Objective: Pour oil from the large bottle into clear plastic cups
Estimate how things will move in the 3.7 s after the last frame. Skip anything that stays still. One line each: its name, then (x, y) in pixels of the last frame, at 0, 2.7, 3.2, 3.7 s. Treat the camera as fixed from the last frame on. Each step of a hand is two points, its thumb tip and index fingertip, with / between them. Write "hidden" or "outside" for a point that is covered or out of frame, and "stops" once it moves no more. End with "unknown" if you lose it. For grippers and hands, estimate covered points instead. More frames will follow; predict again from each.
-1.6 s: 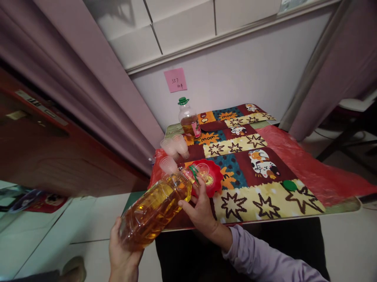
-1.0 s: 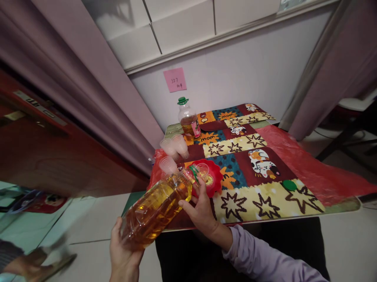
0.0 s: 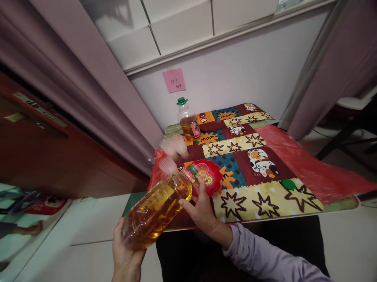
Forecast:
large open oil bottle with green handle: (158, 209) hidden (159, 199) hidden
right hand: (180, 202)/(194, 175) (214, 177)/(217, 166) (204, 180)/(209, 165) (217, 177)/(220, 166)

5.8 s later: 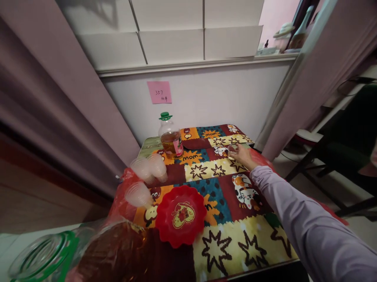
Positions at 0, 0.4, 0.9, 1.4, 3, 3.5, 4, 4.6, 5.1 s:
large open oil bottle with green handle: hidden hidden (114, 255) (116, 254) outside (108, 280) (139, 255) (141, 258) outside
clear plastic cup: hidden hidden (138, 199) (139, 197) (182, 204) stops
right hand: (228, 153)/(234, 145) (218, 146)/(221, 139) (142, 203)/(138, 202) (140, 202)/(141, 202) outside/(29, 273) outside outside/(153, 279) outside outside

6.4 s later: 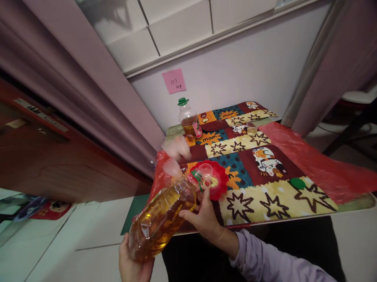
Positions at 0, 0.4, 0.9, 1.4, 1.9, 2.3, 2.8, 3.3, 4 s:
right hand: (179, 214)/(194, 190) (179, 212)/(195, 188) (179, 210)/(195, 187) (181, 208)/(196, 185) (182, 207)/(196, 185) stops

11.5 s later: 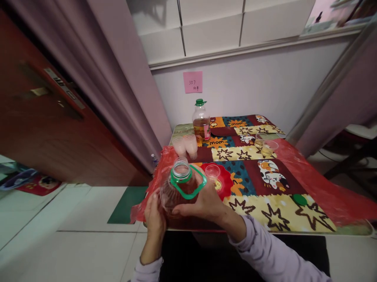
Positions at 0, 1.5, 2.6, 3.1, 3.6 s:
large open oil bottle with green handle: (178, 190) (178, 199) (173, 203) stops
left hand: (157, 193)/(159, 188) (140, 207)/(148, 204) (140, 207)/(144, 203) stops
right hand: (170, 213)/(178, 172) (180, 212)/(189, 178) (191, 193)/(196, 174) (192, 191)/(195, 173) (194, 188)/(193, 173)

